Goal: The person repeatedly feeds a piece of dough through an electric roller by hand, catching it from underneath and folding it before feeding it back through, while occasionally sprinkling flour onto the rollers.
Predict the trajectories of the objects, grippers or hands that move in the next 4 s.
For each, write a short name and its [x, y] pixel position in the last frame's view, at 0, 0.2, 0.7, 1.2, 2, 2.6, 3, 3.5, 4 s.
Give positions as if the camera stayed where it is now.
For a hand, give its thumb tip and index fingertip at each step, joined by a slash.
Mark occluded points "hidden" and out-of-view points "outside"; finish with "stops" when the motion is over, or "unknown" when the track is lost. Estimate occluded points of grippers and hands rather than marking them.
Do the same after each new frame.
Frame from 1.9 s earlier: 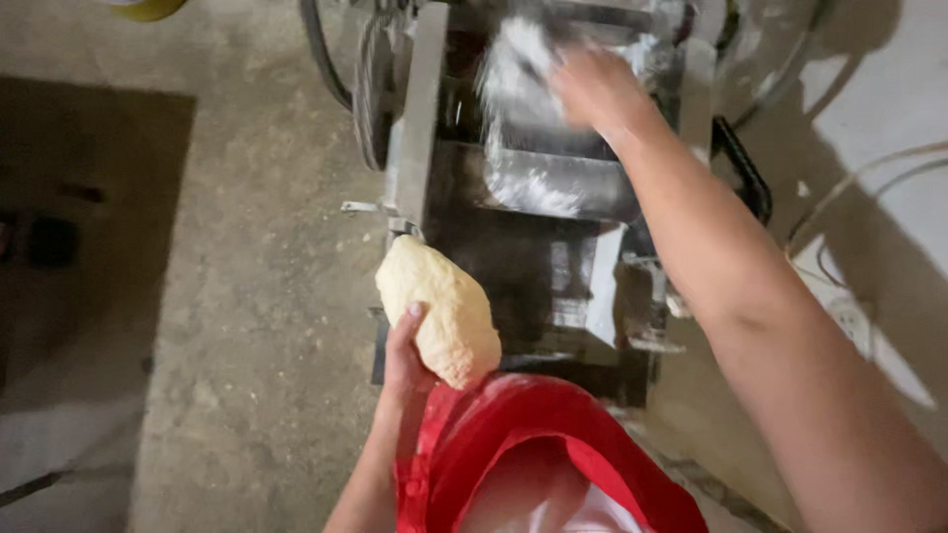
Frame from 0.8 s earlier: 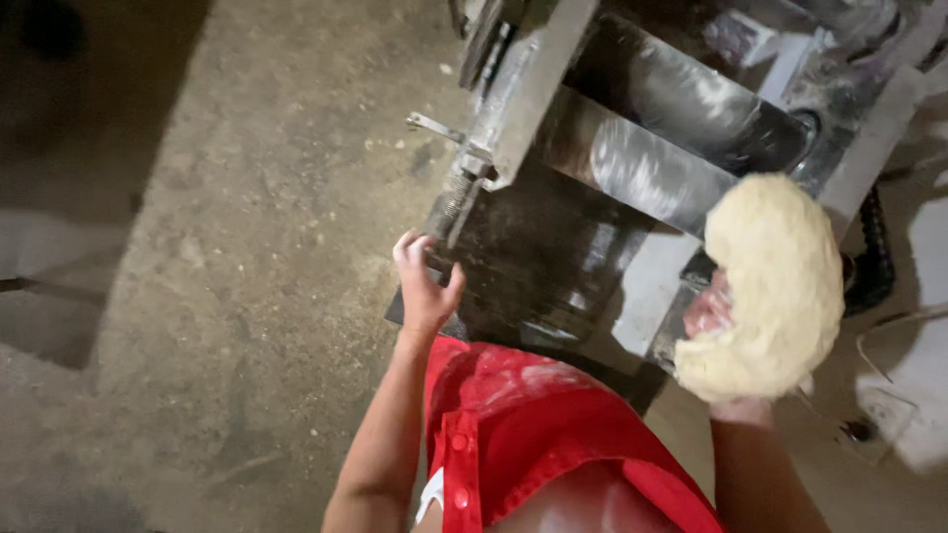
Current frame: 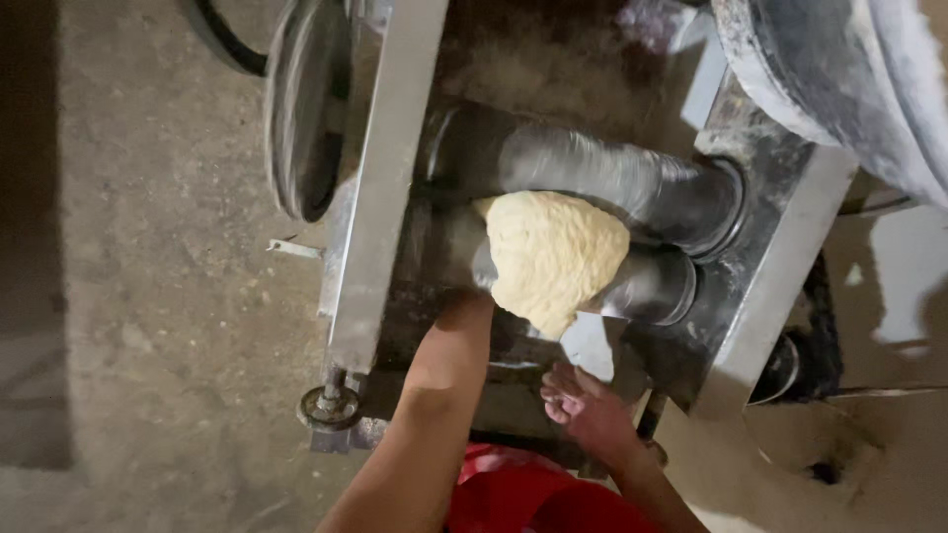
pale piece of dough: [551, 255] [551, 255] [476, 440] outside [521, 446] [476, 221] [451, 375] outside outside
left hand: [473, 200]/[493, 193] [460, 230]/[486, 221] [398, 453]/[429, 424] outside [403, 333]/[451, 305] [464, 216]/[490, 202] [425, 320]/[462, 308] [453, 451]/[508, 418] [539, 487]/[541, 430]
right hand: [574, 383]/[554, 370] [568, 376]/[544, 371] [527, 324]/[495, 328] outside [556, 397]/[560, 334] [506, 261]/[546, 178] [515, 430]/[531, 375] [572, 482]/[526, 412] [565, 512]/[558, 447]

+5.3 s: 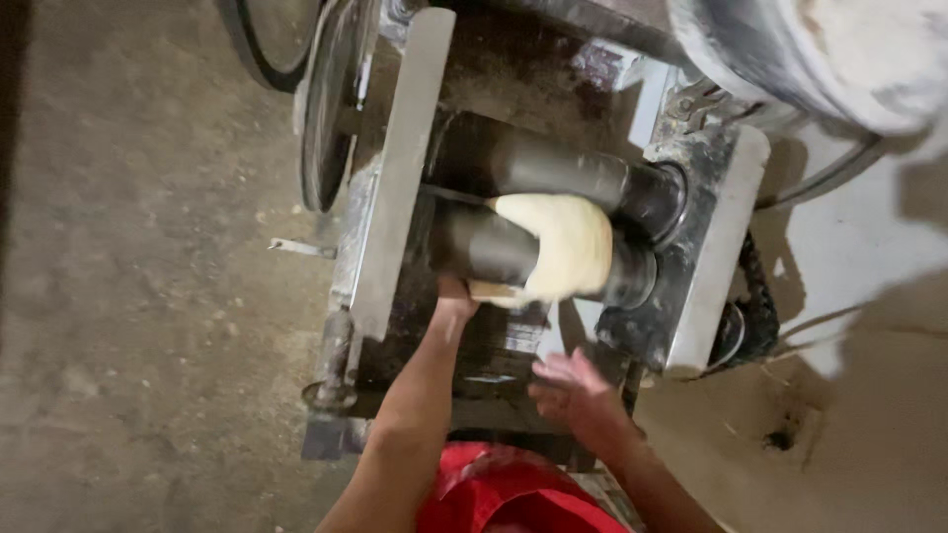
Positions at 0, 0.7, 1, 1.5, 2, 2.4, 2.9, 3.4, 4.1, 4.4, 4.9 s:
pale piece of dough: [563, 247] [444, 398] [421, 424] [398, 457] [416, 414] [490, 429] [623, 288] [622, 217] [541, 216] [481, 316] [474, 350]
small metal adjustment handwheel: [619, 426] [619, 426] [619, 426] [619, 426] [627, 444] [620, 432] stops
left hand: [456, 252]/[477, 244] outside outside outside/[414, 517] outside/[482, 486] outside/[546, 498] [329, 418]/[374, 400] [436, 309]/[466, 298] [450, 264]/[468, 247] [471, 390]/[482, 363] outside/[419, 511]
right hand: [586, 354]/[549, 357] [528, 334]/[504, 327] [496, 442]/[455, 413] [626, 488]/[570, 473] [629, 491]/[653, 450] outside/[559, 460] [652, 410]/[638, 349] [674, 300]/[679, 236] [572, 351]/[593, 296] [532, 383]/[520, 362] [534, 496]/[479, 433]

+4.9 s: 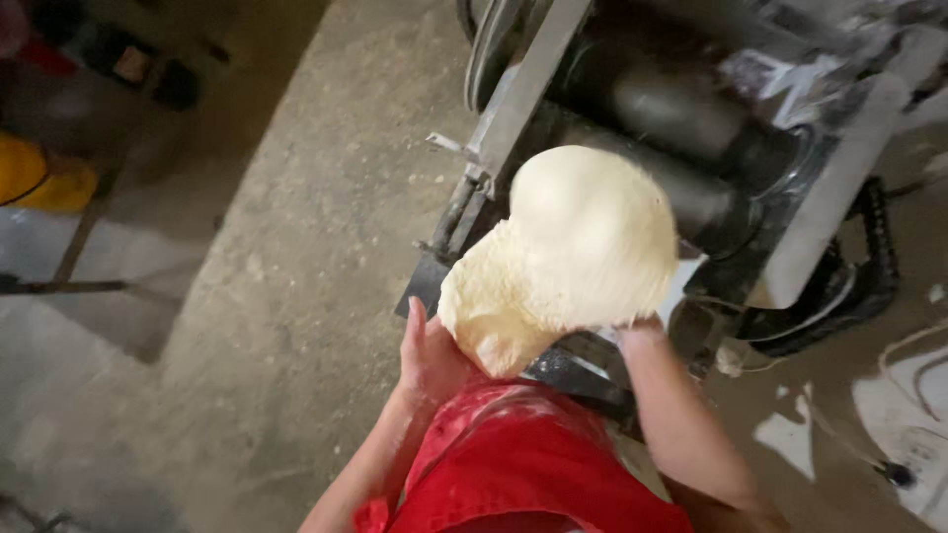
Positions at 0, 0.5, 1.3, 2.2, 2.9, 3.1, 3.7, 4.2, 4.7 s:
pale piece of dough: [560, 255] [593, 259] [632, 165] [593, 248] [611, 279] [631, 247] [633, 212] [574, 241] [533, 296]
left hand: [415, 298]/[484, 285] [517, 224]/[558, 221] [568, 165]/[586, 160] [623, 291]/[595, 298] [532, 191]/[556, 210] [540, 178]/[566, 195] [565, 178]/[584, 177] [540, 261]/[554, 253] [381, 351]/[462, 344]
right hand: [582, 225]/[551, 192] [627, 240]/[616, 205] [634, 140]/[672, 75] [589, 278]/[583, 260] [693, 212]/[630, 191] [717, 129]/[644, 128] [677, 255]/[628, 254] [623, 290]/[597, 292] [635, 240]/[587, 221]

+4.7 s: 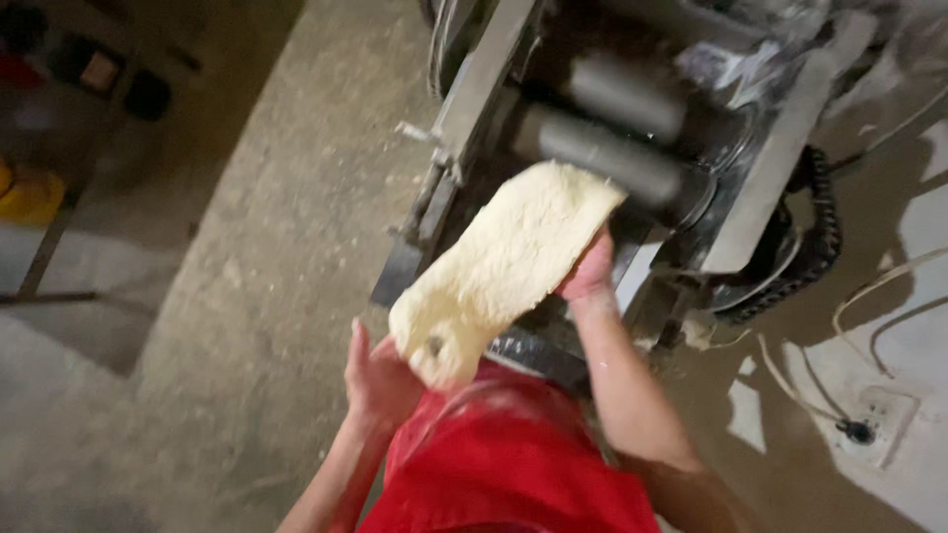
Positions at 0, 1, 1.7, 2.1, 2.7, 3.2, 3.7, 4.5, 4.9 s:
pale piece of dough: [504, 266] [579, 302] [549, 288] [543, 286] [535, 282] [492, 265] [452, 265] [458, 260] [493, 233]
left hand: [354, 319]/[435, 312] [374, 235]/[423, 243] [480, 266]/[546, 263] [528, 281]/[539, 256] [518, 276]/[532, 249] [491, 277]/[499, 238] [454, 265]/[461, 237] [463, 257]/[469, 234] [491, 230]/[507, 205]
right hand: [600, 212]/[555, 196] [554, 317]/[552, 247] [584, 259]/[688, 166] [628, 362]/[651, 342] [583, 339]/[586, 323] unknown

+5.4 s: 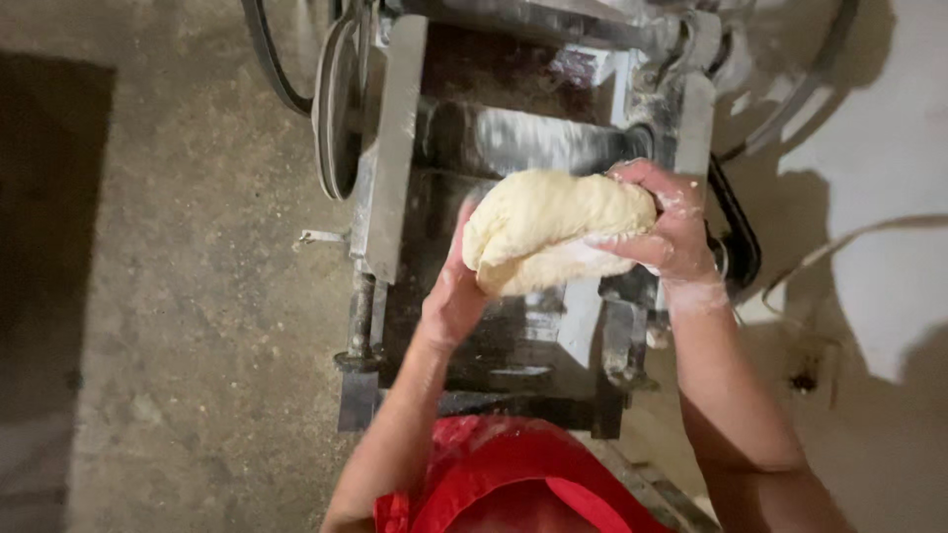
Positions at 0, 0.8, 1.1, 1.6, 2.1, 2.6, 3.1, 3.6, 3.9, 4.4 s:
pale piece of dough: [555, 227] [518, 154] [542, 215] [507, 310] [560, 281] [522, 197] [488, 279] [478, 400] [504, 417] [549, 223]
left hand: [455, 276]/[474, 217] [461, 211]/[478, 206] [455, 221]/[473, 212] [481, 282]/[511, 270] [463, 261]/[474, 264] [456, 202]/[466, 199] [468, 302]/[474, 291] [399, 507]/[434, 464] [402, 435]/[469, 394] [409, 291]/[441, 265]
right hand: [599, 245]/[609, 187] [547, 176]/[563, 128] [535, 254]/[537, 219] [557, 338]/[563, 273] [602, 271]/[562, 251] [587, 242]/[583, 220] [536, 342]/[531, 327] [521, 319]/[496, 293] [532, 381]/[501, 339] [567, 239]/[559, 194]

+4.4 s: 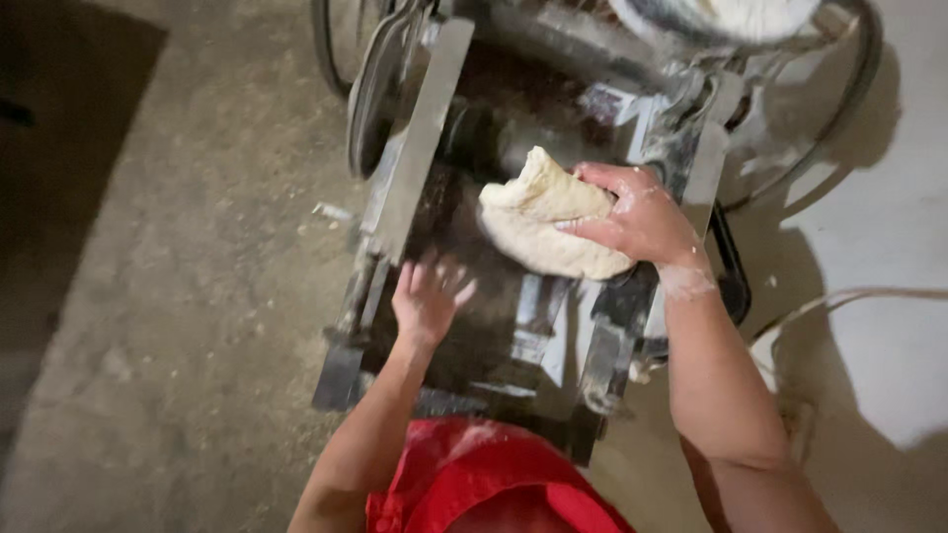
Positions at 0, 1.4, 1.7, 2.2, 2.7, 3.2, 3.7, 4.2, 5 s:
pale piece of dough: [551, 219] [499, 302] [550, 277] [545, 240] [486, 297] [468, 355] [492, 325] [531, 317] [551, 222]
left hand: [406, 262]/[441, 245] [484, 247]/[507, 255] [487, 247]/[492, 268] [458, 210]/[482, 215] [439, 322]/[460, 320] [336, 431]/[400, 404] [414, 356]/[453, 334] [489, 288]/[520, 275] [456, 204]/[485, 208]
right hand: [566, 227]/[566, 185] [511, 326]/[524, 276] [568, 252]/[551, 238] [535, 346]/[531, 344] [518, 320]/[504, 321] [516, 297]/[485, 284] [509, 325]/[517, 303] [558, 351]/[566, 282] [588, 209]/[581, 201]

